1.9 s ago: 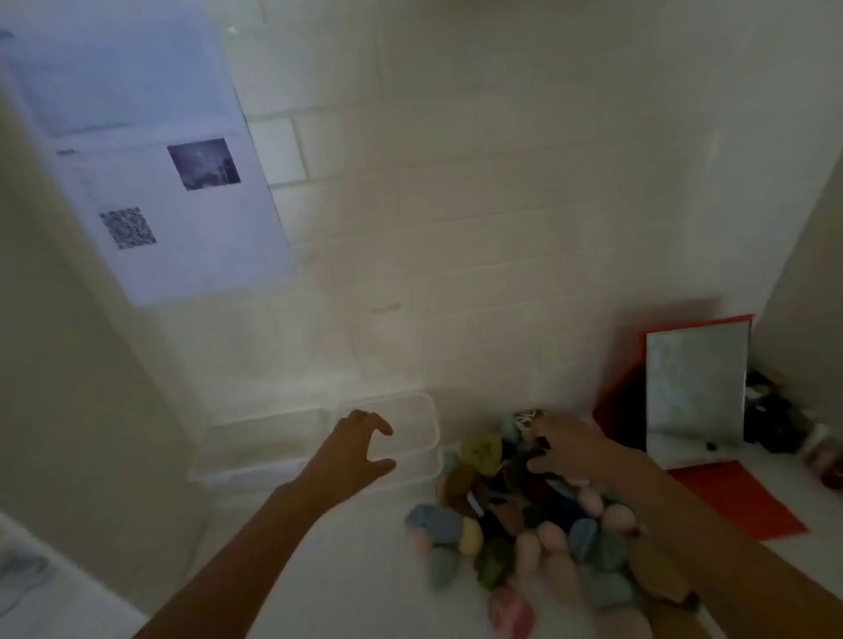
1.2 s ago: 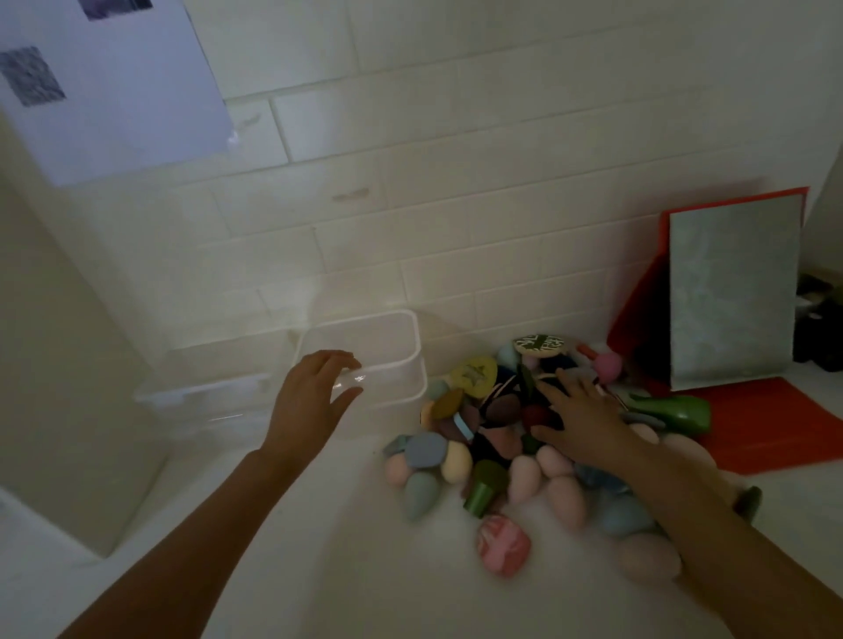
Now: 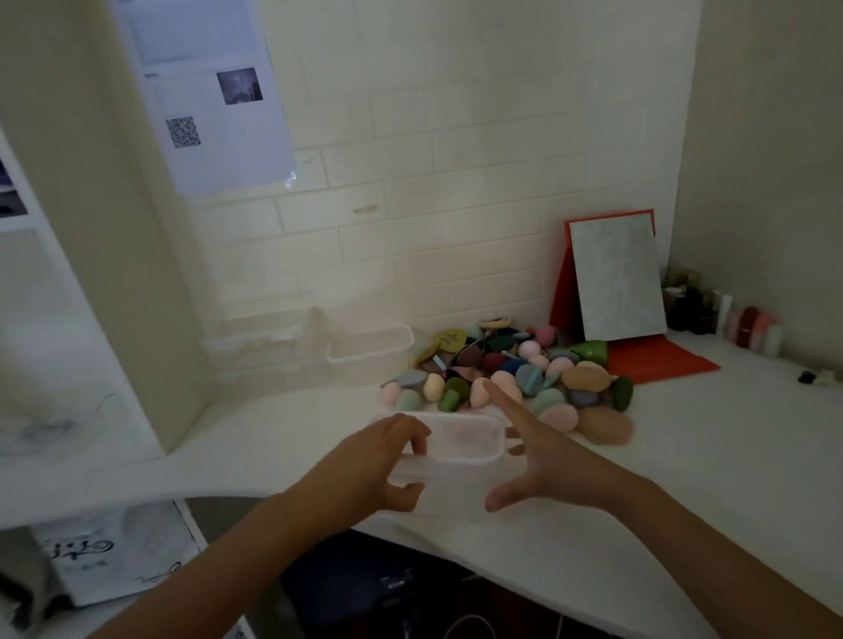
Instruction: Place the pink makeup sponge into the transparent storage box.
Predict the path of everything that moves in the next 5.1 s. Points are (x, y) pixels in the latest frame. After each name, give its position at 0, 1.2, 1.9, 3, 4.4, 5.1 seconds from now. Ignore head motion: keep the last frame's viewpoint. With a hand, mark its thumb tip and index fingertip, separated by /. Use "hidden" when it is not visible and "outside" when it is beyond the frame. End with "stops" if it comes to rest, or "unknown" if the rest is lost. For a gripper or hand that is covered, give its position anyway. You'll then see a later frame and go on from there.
transparent storage box with hinged lid: (448, 461) (460, 437) (451, 437) (447, 445) (434, 443) (434, 436)
peach makeup sponge: (558, 418) (558, 418) (558, 418) hidden hidden (388, 459)
left hand: (427, 487)/(428, 457) (484, 476)/(484, 443) (466, 457)/(490, 415) (375, 391)/(381, 389) (407, 443)/(405, 408) (389, 452)/(382, 398)
right hand: (477, 508)/(481, 380) (489, 469)/(474, 408) (490, 459)/(481, 411) (548, 433)/(540, 393) (405, 456)/(408, 441) (479, 353)/(465, 359)

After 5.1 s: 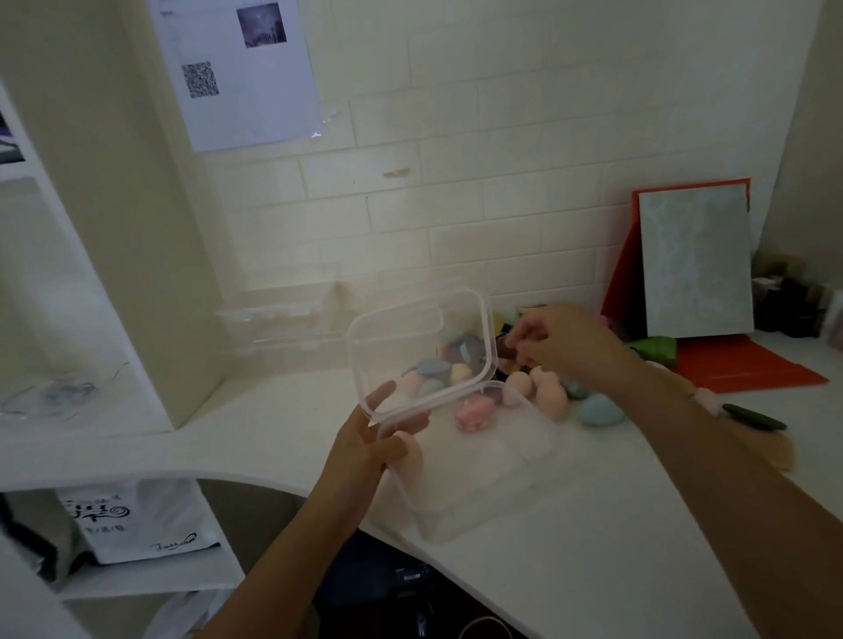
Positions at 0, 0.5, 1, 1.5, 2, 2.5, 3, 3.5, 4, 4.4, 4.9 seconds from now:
transparent storage box with hinged lid: (458, 437) (463, 441) (465, 447) (472, 452) (482, 452) (469, 447) (462, 441) (467, 436) (461, 437) (462, 438) (470, 444)
peach makeup sponge: (406, 455) (414, 459) (416, 455) (422, 450) (428, 446) (421, 452) (411, 446) (417, 441) stops
peach-pink teardrop makeup sponge: (552, 401) (548, 396) (453, 463) (441, 472) (441, 478) (430, 472) stops
pale pink makeup sponge: (544, 378) (544, 378) (544, 378) (544, 378) (544, 378) (543, 379) (543, 380) (479, 352) (442, 463) (436, 468) (408, 487)
left hand: (405, 452)/(401, 388) (410, 451)/(415, 403) (423, 441)/(422, 400) (431, 438)/(434, 410) (444, 467)/(474, 436) (420, 477)/(444, 437) (414, 463)/(434, 422) (419, 458)/(438, 421) (422, 449)/(435, 417) (418, 443)/(432, 421) (419, 442)/(433, 428)
right hand: (520, 343)/(502, 349) (549, 392)/(528, 386) (442, 442)/(431, 435) (428, 467)/(429, 458) (451, 455)/(439, 454) (529, 357)/(514, 362) (555, 382)/(538, 363) (476, 363)/(478, 337) (451, 465)/(416, 457) (440, 478)/(421, 461) (440, 473)/(415, 472)

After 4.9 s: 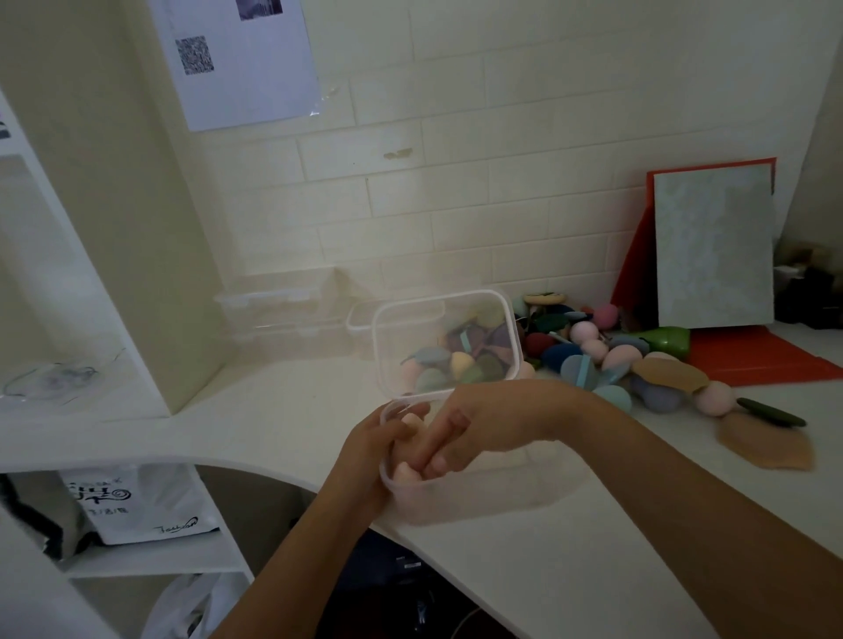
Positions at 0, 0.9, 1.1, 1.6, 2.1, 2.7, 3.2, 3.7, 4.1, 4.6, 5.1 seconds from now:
transparent storage box with hinged lid: (468, 435) (378, 413) (371, 403) (346, 398) (345, 397) (346, 398) (380, 406) stops
peach makeup sponge: (411, 426) (333, 417) (327, 408) (307, 400) (303, 399) hidden hidden hidden hidden hidden hidden
pale pink makeup sponge: (407, 477) (328, 460) stops
pale pink egg makeup sponge: (524, 372) (513, 365) (443, 350) (332, 389) (329, 397) (326, 394) (328, 396) (332, 397) (336, 398) hidden hidden
small pink makeup sponge: (410, 373) (410, 373) (410, 373) (410, 373) (410, 373) (415, 368) (419, 363) (421, 334) (350, 342) (341, 413) (352, 416)
left hand: (415, 432)/(430, 418) (337, 422)/(344, 390) (325, 416)/(336, 382) (312, 406)/(323, 377) (308, 394)/(306, 372) (317, 402)/(339, 384) (316, 407)/(342, 389) (323, 413)/(347, 392) (331, 415)/(349, 394) (336, 408)/(351, 405) (356, 410)/(353, 409)
right hand: (433, 464)/(408, 463) (504, 368)/(509, 357) (439, 352)/(439, 338) (337, 395)/(348, 395) (336, 389)/(344, 398) (392, 328)/(368, 338) (418, 355)/(412, 354) (415, 330)/(416, 313) (343, 354)/(344, 340) (336, 421)/(333, 404) (345, 414)/(350, 400)

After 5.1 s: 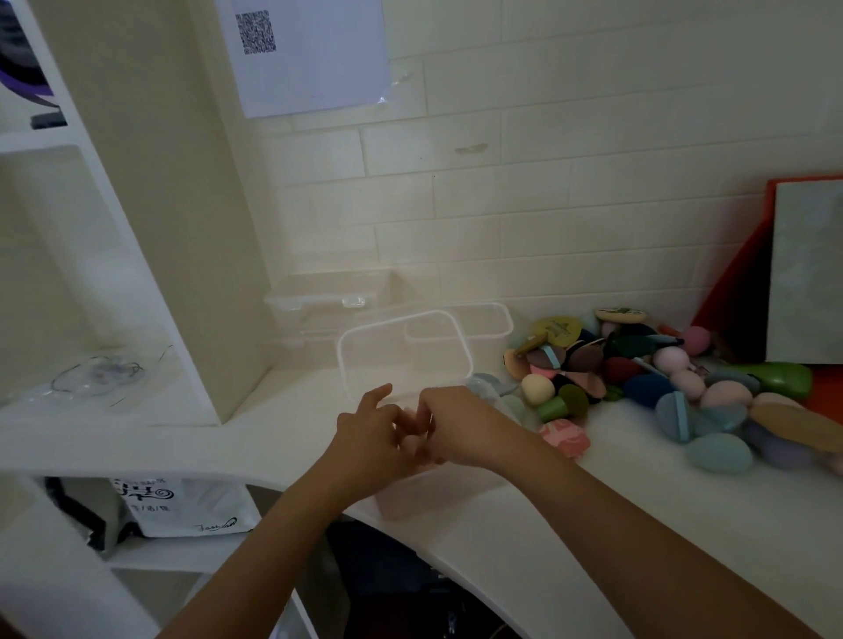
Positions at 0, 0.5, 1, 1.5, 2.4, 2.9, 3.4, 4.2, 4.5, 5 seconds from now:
transparent storage box with hinged lid: (432, 440) (432, 440) (432, 440) (432, 440) (432, 440) (432, 440) (432, 440) (608, 494) (606, 459) (609, 463)
small pink makeup sponge: (419, 445) (442, 444) (438, 446) (439, 447) hidden hidden hidden hidden hidden hidden
pale yellow makeup sponge: (536, 389) (536, 389) (536, 389) (533, 386) (456, 459) (441, 466) (664, 554) stops
left hand: (425, 440)/(419, 436) (456, 441)/(439, 435) (436, 440)/(435, 438) (439, 444)/(435, 437) (445, 447)/(432, 439) (417, 421)/(421, 422) (427, 456)/(441, 451) (592, 506)/(583, 493) (606, 468)/(593, 416) (611, 462)/(637, 495)
right hand: (417, 447)/(419, 429) (440, 443)/(442, 431) (531, 350)/(536, 360) (530, 384)/(535, 373) (468, 471)/(432, 452) (441, 489)/(444, 455) (448, 462)/(446, 444) (744, 373)/(748, 373) (728, 387)/(733, 374) (717, 401)/(703, 378)

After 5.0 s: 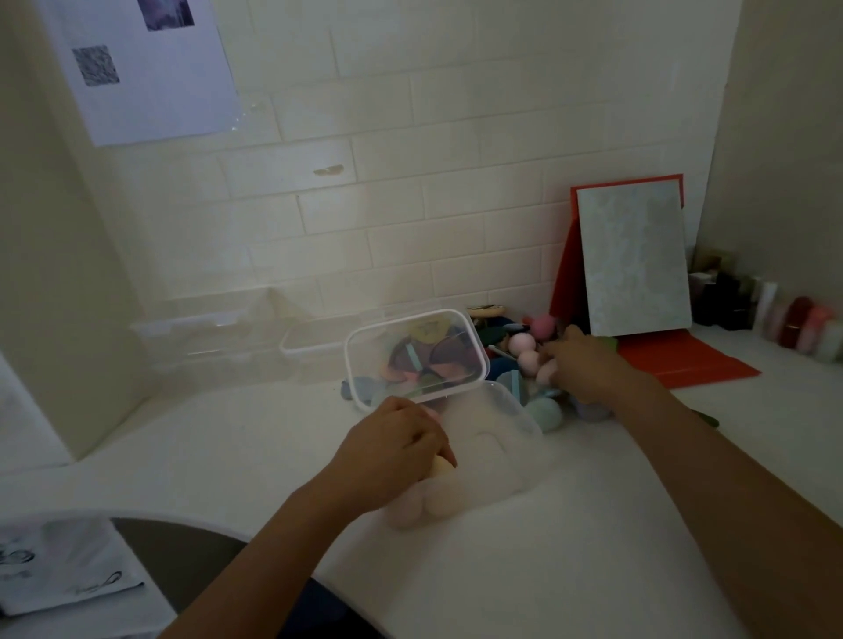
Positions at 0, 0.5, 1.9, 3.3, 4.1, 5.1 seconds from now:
dusty pink makeup sponge: (548, 373) (513, 346) (447, 421) hidden hidden hidden
soft pink egg makeup sponge: (529, 361) (529, 361) (529, 361) hidden hidden (507, 355)
left hand: (433, 432)/(456, 458) (464, 449)/(446, 455) (463, 451)/(467, 435) stops
right hand: (546, 373)/(539, 356) (506, 351)/(513, 333) (589, 334)/(590, 339) (477, 452)/(454, 424) (464, 382)/(458, 380) (502, 366)/(494, 336)

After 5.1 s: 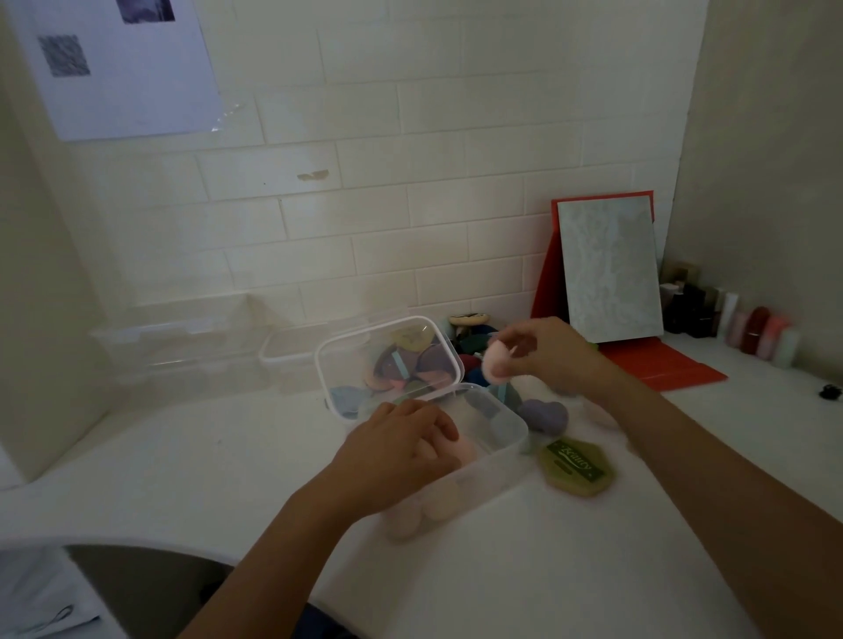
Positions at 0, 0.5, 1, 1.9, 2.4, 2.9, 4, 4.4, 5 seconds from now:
soft pink egg makeup sponge: (497, 361) (472, 443) (462, 460) (472, 480) stops
round pink makeup sponge: (612, 407) (612, 407) (612, 407) (612, 407) (621, 413) (477, 387) (473, 415) (472, 409) (473, 406)
left hand: (458, 455)/(461, 434) (458, 449)/(458, 427) (455, 451)/(454, 435) (460, 450)/(470, 439) (461, 450)/(473, 439) (486, 440)/(460, 450) (483, 438)/(487, 435) (481, 433)/(484, 427) (478, 440)/(478, 429)
right hand: (492, 372)/(483, 342) (476, 449)/(449, 438) (459, 461)/(458, 446) (500, 375)/(489, 380) (604, 422)/(603, 396) (467, 405)/(456, 369) (519, 343)/(512, 336) (502, 343)/(505, 342) (503, 365)/(506, 342)

